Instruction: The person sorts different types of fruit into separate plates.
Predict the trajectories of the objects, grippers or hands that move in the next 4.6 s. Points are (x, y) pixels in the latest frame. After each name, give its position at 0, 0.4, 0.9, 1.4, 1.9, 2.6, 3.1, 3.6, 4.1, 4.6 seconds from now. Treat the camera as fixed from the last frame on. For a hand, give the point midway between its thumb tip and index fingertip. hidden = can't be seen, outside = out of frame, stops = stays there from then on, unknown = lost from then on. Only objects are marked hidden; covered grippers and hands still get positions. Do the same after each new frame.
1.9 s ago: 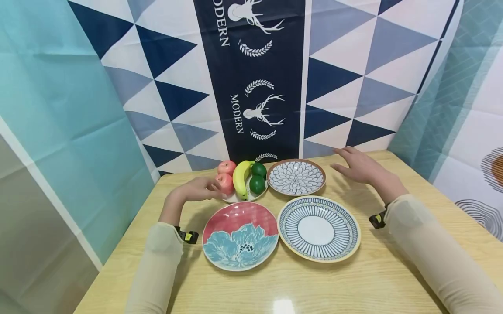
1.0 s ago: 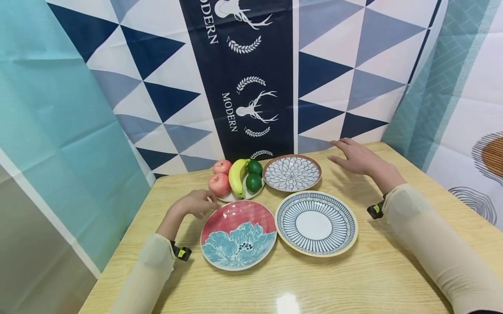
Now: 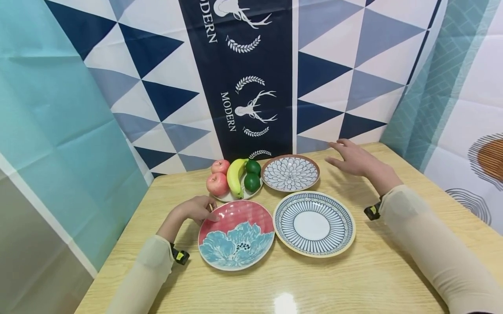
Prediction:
right hand: (336, 152) (332, 151) (316, 152) (287, 162) (270, 168) (255, 176) (252, 179) (253, 182) (250, 187) (250, 188)

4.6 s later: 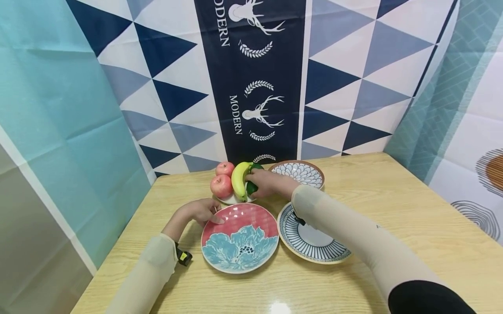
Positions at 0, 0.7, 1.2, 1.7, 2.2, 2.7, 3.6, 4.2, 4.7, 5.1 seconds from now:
green avocado: (253, 187) (254, 184) (257, 187) (249, 198) (244, 214) (237, 225) (221, 232) stops
right hand: (254, 191) (257, 185) (258, 190) (250, 201) (247, 219) (238, 228) (224, 237) (223, 237) (223, 234) (227, 219)

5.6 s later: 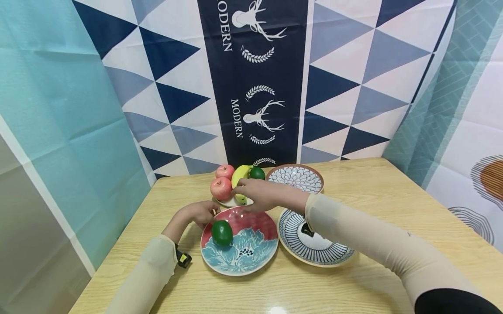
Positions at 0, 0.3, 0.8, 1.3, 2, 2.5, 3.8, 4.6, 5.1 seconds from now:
right hand: (244, 204) (254, 193) (261, 183) (262, 175) (262, 170) (262, 172) (262, 176) (264, 173) (261, 172)

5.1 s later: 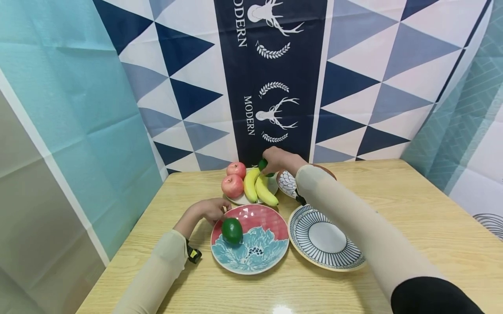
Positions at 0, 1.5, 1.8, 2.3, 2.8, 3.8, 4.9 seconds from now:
green avocado: (266, 167) (253, 192) (252, 200) (247, 220) (242, 244) (238, 253) (241, 251)
right hand: (273, 171) (258, 195) (255, 205) (252, 226) (248, 251) (243, 260) (255, 232)

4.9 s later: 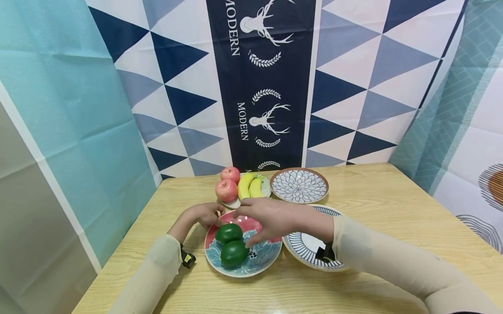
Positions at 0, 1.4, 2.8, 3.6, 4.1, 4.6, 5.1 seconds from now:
right hand: (248, 233) (285, 200) (322, 195) (332, 207) (332, 212) stops

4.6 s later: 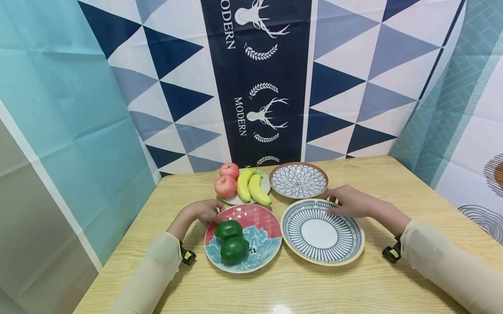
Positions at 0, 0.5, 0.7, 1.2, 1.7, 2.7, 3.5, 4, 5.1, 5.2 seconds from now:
left hand: (231, 221) (230, 221) (230, 221) (230, 220) (232, 211) (241, 196) (261, 177) (271, 176) (269, 183) (269, 183)

